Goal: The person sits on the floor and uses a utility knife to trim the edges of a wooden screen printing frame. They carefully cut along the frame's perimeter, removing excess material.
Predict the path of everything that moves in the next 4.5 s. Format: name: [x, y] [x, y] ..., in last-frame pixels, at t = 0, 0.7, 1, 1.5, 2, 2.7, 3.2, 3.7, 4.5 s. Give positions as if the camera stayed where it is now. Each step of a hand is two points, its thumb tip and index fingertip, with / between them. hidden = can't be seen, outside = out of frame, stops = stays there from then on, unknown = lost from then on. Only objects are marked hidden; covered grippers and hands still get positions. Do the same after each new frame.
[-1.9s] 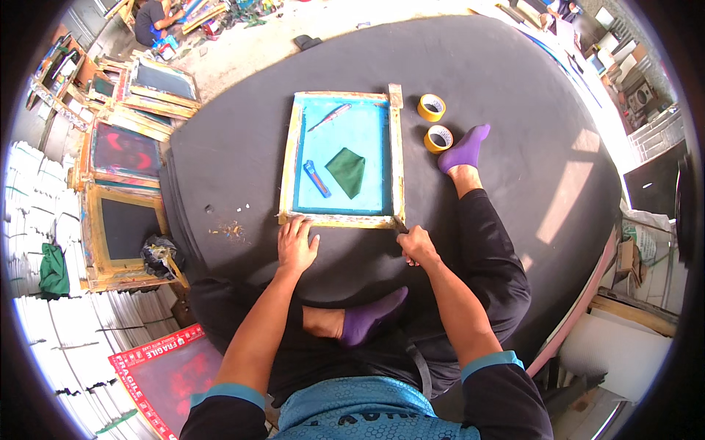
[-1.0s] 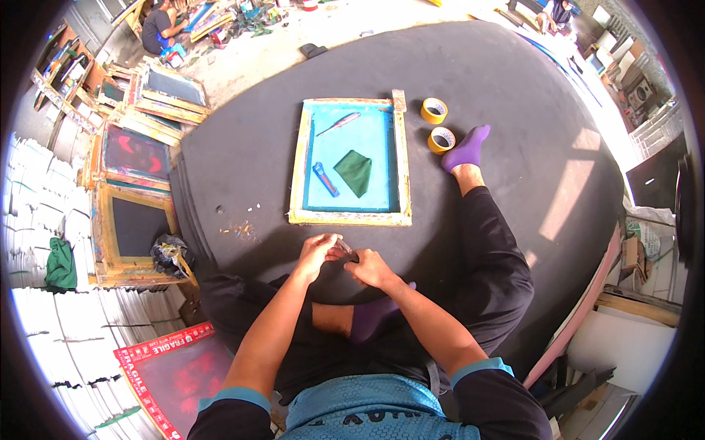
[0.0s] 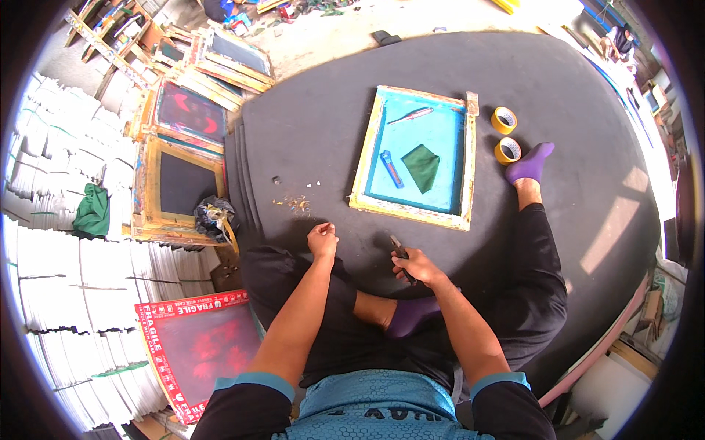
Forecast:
dark-handled metal pliers: [401, 254] [402, 254] [414, 253] [456, 250] [453, 247] [457, 241] [454, 243] [424, 248] [434, 245]
left hand: [332, 223]/[330, 223] [344, 219]/[338, 218] [312, 206]/[306, 214] [389, 218]/[386, 205] [409, 226]/[406, 204] [410, 228]/[409, 206] [406, 228]/[406, 206] [414, 236]/[414, 229] [342, 210]/[332, 210]
right hand: [393, 258]/[393, 255] [396, 263]/[396, 259] [405, 256]/[406, 256] [448, 250]/[446, 256] [445, 245]/[443, 254] [451, 245]/[456, 258] [445, 246]/[445, 256] [416, 253]/[417, 261] [426, 245]/[425, 251]

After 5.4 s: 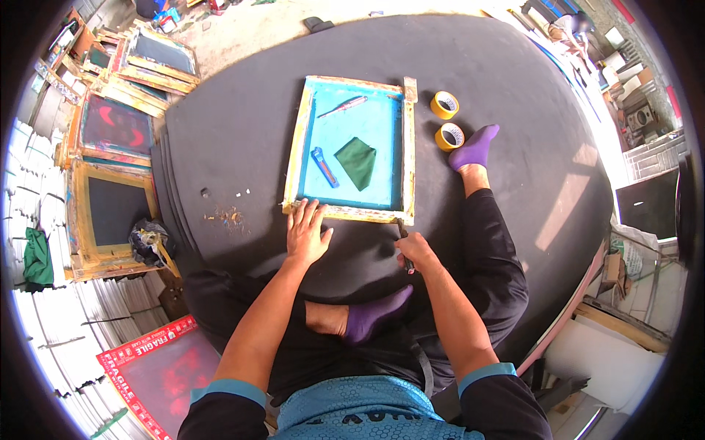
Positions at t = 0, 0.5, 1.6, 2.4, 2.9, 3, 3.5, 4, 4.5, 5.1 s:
dark-handled metal pliers: [403, 233] [403, 230] [310, 246] [388, 237] [394, 234] [391, 233] [400, 231] [399, 236] [400, 232] [402, 225]
left hand: [329, 230]/[324, 206] [326, 228]/[323, 204] [289, 231]/[287, 230] [316, 222]/[312, 201] [327, 216]/[323, 198] [326, 215]/[322, 199] [332, 218]/[328, 202] stops
right hand: [398, 244]/[399, 252] [404, 237]/[410, 238] [310, 258]/[313, 260] [380, 238]/[380, 245] [385, 238]/[388, 249] [384, 238]/[389, 251] [399, 243]/[399, 252] [392, 237]/[394, 247] [394, 236]/[392, 245] [408, 236]/[412, 235]

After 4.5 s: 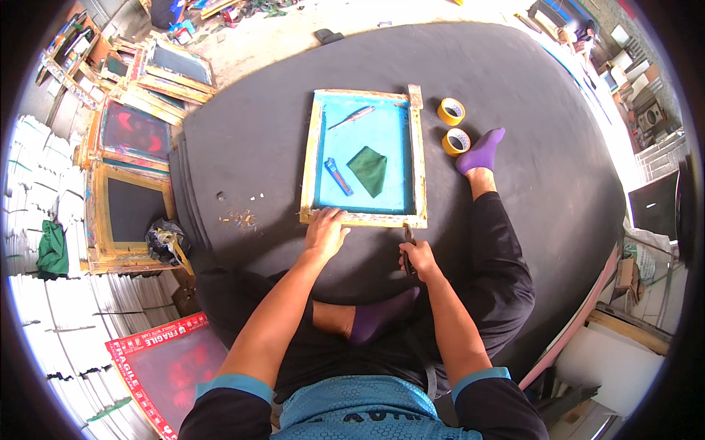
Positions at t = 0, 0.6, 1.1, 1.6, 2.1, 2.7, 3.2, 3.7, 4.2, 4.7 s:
dark-handled metal pliers: [409, 240] [410, 233] [400, 242] [340, 257] [321, 261] [387, 246] [412, 239] [415, 232] [413, 235] [373, 250]
left hand: [346, 230]/[343, 212] [344, 230]/[342, 211] [345, 231]/[342, 212] [322, 245]/[322, 243] [285, 234]/[285, 234] [302, 225]/[296, 220] [338, 237]/[337, 213] [339, 238]/[339, 215] [339, 237]/[337, 216] [356, 239]/[356, 235]
right hand: [402, 244]/[401, 253] [417, 244]/[421, 243] [402, 250]/[410, 248] [340, 268]/[346, 261] [316, 268]/[323, 276] [382, 252]/[380, 249] [407, 243]/[406, 244] [411, 241]/[416, 247] [409, 241]/[417, 241] [370, 261]/[375, 256]

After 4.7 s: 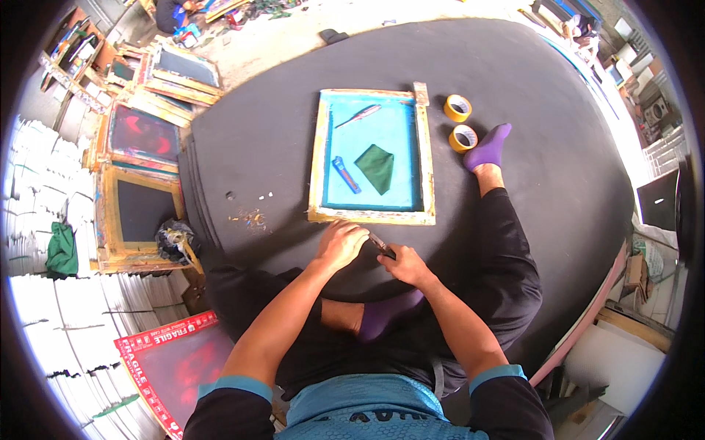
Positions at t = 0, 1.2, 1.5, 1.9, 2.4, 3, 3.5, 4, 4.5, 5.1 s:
dark-handled metal pliers: [383, 247] [421, 230] [420, 230] [419, 235] [398, 245] [361, 251] [415, 242] [414, 235] [412, 236] [377, 250]
left hand: [367, 236]/[366, 232] [341, 211]/[336, 206] [353, 221]/[348, 214] [351, 221]/[346, 215] [372, 239]/[370, 228] [300, 226]/[296, 227] [335, 227]/[330, 208] [345, 225]/[342, 208] [345, 224]/[342, 208] [366, 238]/[366, 233]
right hand: [381, 258]/[386, 253] [421, 242]/[425, 250] [423, 241]/[427, 249] [418, 242]/[425, 246] [395, 253]/[404, 253] [356, 259]/[356, 255] [407, 245]/[410, 253] [407, 244]/[412, 252] [408, 245]/[410, 249] [372, 259]/[372, 260]

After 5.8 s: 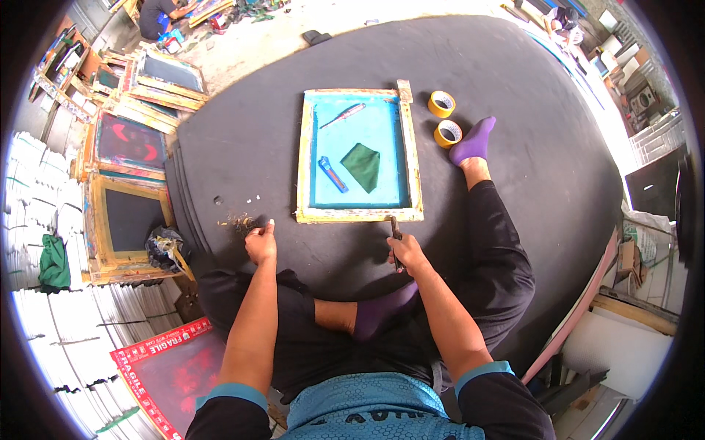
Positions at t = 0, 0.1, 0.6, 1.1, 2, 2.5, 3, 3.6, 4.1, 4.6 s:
dark-handled metal pliers: [395, 235] [396, 236] [396, 233] [395, 234] [356, 248] [354, 251] [391, 238] [390, 234] [389, 239] [341, 250]
left hand: [273, 222]/[268, 232] [281, 219]/[274, 229] [337, 222]/[330, 211] [341, 226]/[334, 211] [341, 236]/[337, 235] [290, 228]/[288, 230] [308, 228]/[301, 214] [325, 230]/[320, 211] [326, 227]/[320, 209] [327, 238]/[324, 236]
right hand: [389, 241]/[392, 245] [389, 241]/[392, 246] [390, 243]/[396, 251] [394, 243]/[400, 246] [354, 261]/[353, 257] [349, 259]/[347, 252] [385, 243]/[388, 247] [385, 241]/[392, 244] [382, 241]/[380, 248] [335, 259]/[337, 262]

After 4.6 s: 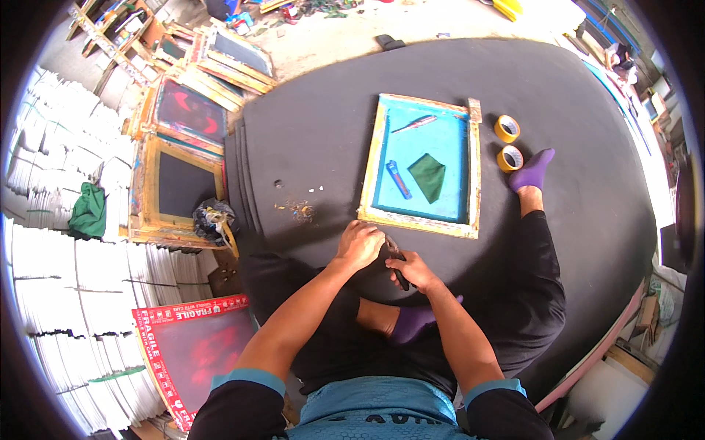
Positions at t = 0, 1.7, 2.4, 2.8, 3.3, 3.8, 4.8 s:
dark-handled metal pliers: [394, 254] [451, 250] [434, 255] [398, 256] [431, 249] [447, 243] [445, 244]
left hand: [383, 240]/[381, 237] [386, 237]/[383, 219] [400, 239]/[401, 227] [383, 244]/[382, 241] [322, 220]/[315, 226] [368, 220]/[360, 207] [374, 223]/[369, 209]
right hand: [388, 261]/[388, 265] [449, 257]/[453, 261] [428, 262]/[426, 263] [393, 267]/[393, 267] [422, 250]/[422, 251] [439, 247]/[442, 253] [441, 251]/[446, 253]

